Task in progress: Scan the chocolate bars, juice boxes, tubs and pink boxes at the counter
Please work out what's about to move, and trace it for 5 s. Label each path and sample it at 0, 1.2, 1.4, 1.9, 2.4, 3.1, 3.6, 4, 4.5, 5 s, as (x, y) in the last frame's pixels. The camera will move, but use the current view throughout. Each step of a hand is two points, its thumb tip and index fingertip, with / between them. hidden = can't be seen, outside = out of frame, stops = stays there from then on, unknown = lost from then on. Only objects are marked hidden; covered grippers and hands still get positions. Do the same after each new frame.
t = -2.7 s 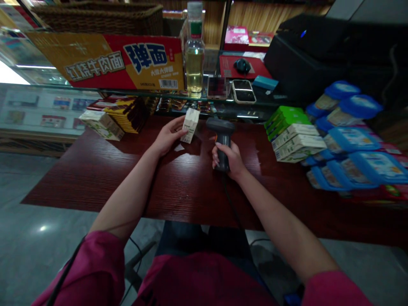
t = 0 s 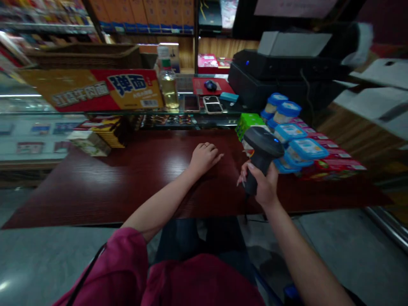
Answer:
black handheld barcode scanner: (261, 154) (193, 136) (195, 137) (193, 137) (195, 138) (183, 143) (185, 143) (205, 143) (211, 146) (211, 147)
white and green juice box: (89, 143) (168, 130) (175, 129) (164, 128) (177, 131) (158, 125) (159, 125) (177, 135) (179, 147) (174, 137)
left hand: (223, 154)/(217, 156) (177, 139)/(163, 131) (184, 138)/(168, 125) (171, 136)/(162, 130) (177, 141)/(174, 129) (162, 127)/(156, 125) (162, 127)/(156, 124) (172, 139)/(177, 134) (173, 149)/(178, 141) (172, 151)/(176, 140)
right hand: (246, 162)/(250, 162) (187, 138)/(189, 139) (189, 137)/(190, 138) (187, 138)/(189, 138) (190, 137)/(190, 138) (177, 145)/(178, 146) (178, 144)/(180, 145) (198, 144)/(201, 145) (204, 147)/(205, 146) (205, 146)/(206, 146)

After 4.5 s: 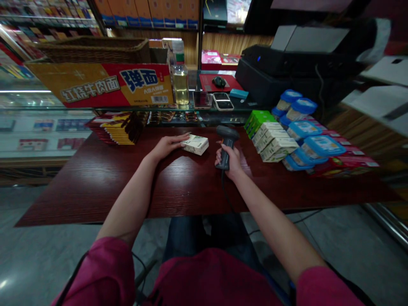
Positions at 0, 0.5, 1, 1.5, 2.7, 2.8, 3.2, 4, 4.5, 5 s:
black handheld barcode scanner: (226, 144) (226, 144) (253, 151) (361, 192) (195, 148) (197, 148) (197, 147) (199, 149) (200, 148) (204, 146)
white and green juice box: (195, 144) (188, 134) (214, 144) (282, 164) (286, 159) stops
yellow and maroon chocolate bar: hidden hidden hidden hidden (113, 117) (113, 118) (127, 124) (176, 131) (177, 132) (174, 129)
left hand: (187, 146)/(190, 138) (185, 148)/(187, 137) (210, 154)/(208, 144) (273, 173)/(270, 163) (115, 141)/(104, 117) (114, 140)/(110, 120) (124, 130)/(121, 128) (173, 130)/(173, 132) (171, 133)/(173, 131) (171, 132)/(170, 131)
right hand: (221, 144)/(220, 144) (222, 143)/(220, 143) (245, 154)/(243, 149) (338, 195)/(339, 193) (189, 149)/(188, 149) (191, 149)/(189, 150) (193, 148)/(191, 150) (194, 152)/(193, 151) (195, 150)/(194, 150) (199, 147)/(198, 147)

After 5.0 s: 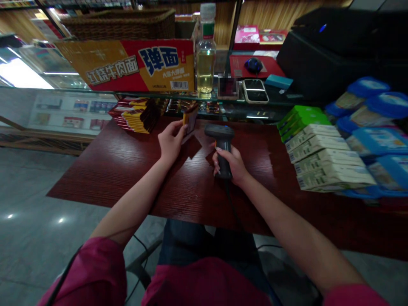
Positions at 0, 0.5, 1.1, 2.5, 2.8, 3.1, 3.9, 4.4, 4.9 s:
black handheld barcode scanner: (222, 146) (267, 143) (351, 139) (227, 159) (223, 165) (221, 168) (221, 167) (286, 167) (294, 176)
yellow and maroon chocolate bar: (189, 122) (216, 145) (265, 126) stops
yellow and maroon chocolate bar: hidden hidden hidden (139, 112) (192, 136) (196, 140) (196, 143) (245, 131) (269, 124)
left hand: (187, 125)/(186, 123) (217, 155)/(222, 147) (272, 144)/(268, 130) (137, 118)/(138, 111) (186, 134)/(186, 132) (189, 137)/(189, 135) (190, 138)/(190, 136) (233, 135)/(238, 130) (262, 129)/(265, 127)
right hand: (216, 147)/(215, 146) (259, 144)/(257, 143) (334, 142)/(322, 148) (230, 161)/(221, 159) (222, 176)/(220, 167) (219, 181)/(216, 170) (220, 181)/(216, 168) (284, 171)/(279, 168) (290, 180)/(286, 177)

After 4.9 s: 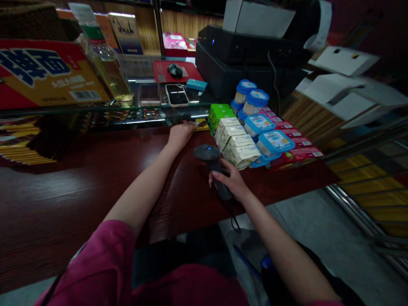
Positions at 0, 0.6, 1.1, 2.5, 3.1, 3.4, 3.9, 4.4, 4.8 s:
black handheld barcode scanner: (214, 167) (163, 165) (130, 160) (166, 155) (206, 161) (205, 159) (157, 158) (150, 158) (140, 167)
yellow and maroon chocolate bar: hidden hidden (23, 145) (144, 141) (200, 122) stops
yellow and maroon chocolate bar: hidden hidden hidden hidden hidden hidden (2, 133) (40, 145) (123, 147)
left hand: (193, 129)/(197, 126) (96, 145)/(98, 125) (7, 157)/(12, 149) (127, 149)/(132, 144) (194, 129)/(199, 126) (193, 130)/(200, 122) (31, 156)/(28, 136) (38, 153)/(45, 145) (121, 142)/(123, 139)
right hand: (209, 171)/(212, 168) (160, 166)/(164, 166) (131, 164)/(132, 165) (166, 164)/(171, 159) (209, 169)/(208, 163) (208, 166)/(208, 161) (162, 155)/(154, 164) (155, 157)/(149, 161) (145, 176)/(145, 169)

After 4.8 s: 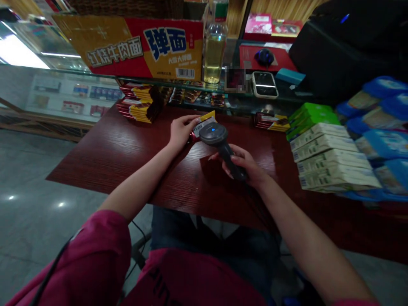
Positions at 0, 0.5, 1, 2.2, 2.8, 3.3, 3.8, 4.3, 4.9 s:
black handheld barcode scanner: (222, 147) (219, 150) (233, 146) (297, 167) (208, 141) (205, 142) (200, 144) (206, 142) (296, 165)
yellow and maroon chocolate bar: (203, 124) (202, 125) (204, 124) (293, 116) (273, 114) (273, 114) (273, 114) (273, 114) hidden
yellow and maroon chocolate bar: hidden hidden hidden hidden (134, 101) (165, 104) (187, 118) (186, 118) (305, 114)
left hand: (201, 119)/(202, 117) (198, 119)/(199, 118) (198, 120)/(200, 116) (267, 127)/(287, 120) (138, 118)/(138, 98) (157, 111)/(159, 106) (181, 122)/(182, 119) (179, 120)/(179, 117) (267, 119)/(270, 116)
right hand: (230, 157)/(221, 150) (227, 159)/(220, 154) (241, 156)/(234, 150) (306, 171)/(294, 169) (214, 139)/(204, 143) (210, 146)/(201, 144) (204, 158)/(197, 147) (211, 154)/(205, 144) (295, 180)/(291, 166)

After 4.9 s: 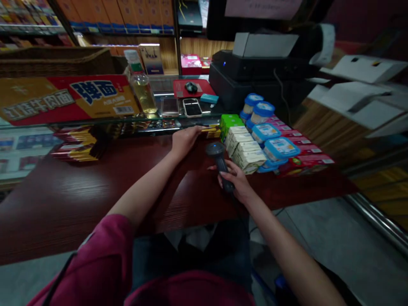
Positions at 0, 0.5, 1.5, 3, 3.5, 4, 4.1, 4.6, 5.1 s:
black handheld barcode scanner: (219, 162) (222, 162) (152, 156) (217, 164) (221, 162) (155, 161) (143, 161) (138, 168) (135, 173)
yellow and maroon chocolate bar: (207, 128) (215, 126) (179, 130) hidden hidden hidden hidden hidden hidden
yellow and maroon chocolate bar: hidden hidden (98, 143) (203, 128) (213, 125) (200, 127) stops
yellow and maroon chocolate bar: hidden hidden hidden hidden hidden (66, 148) (66, 148) (108, 150) (122, 157)
left hand: (199, 133)/(201, 130) (205, 140)/(211, 129) (91, 151)/(93, 146) (193, 136)/(196, 133) (207, 135)/(211, 127) (85, 157)/(85, 140) (72, 163)/(74, 146) (98, 152)/(100, 147) (116, 155)/(119, 153)
right hand: (219, 173)/(220, 163) (223, 174)/(222, 166) (156, 159)/(153, 163) (217, 175)/(216, 166) (223, 170)/(221, 165) (156, 165)/(154, 167) (145, 165)/(143, 167) (141, 176)/(141, 176) (138, 185)/(140, 176)

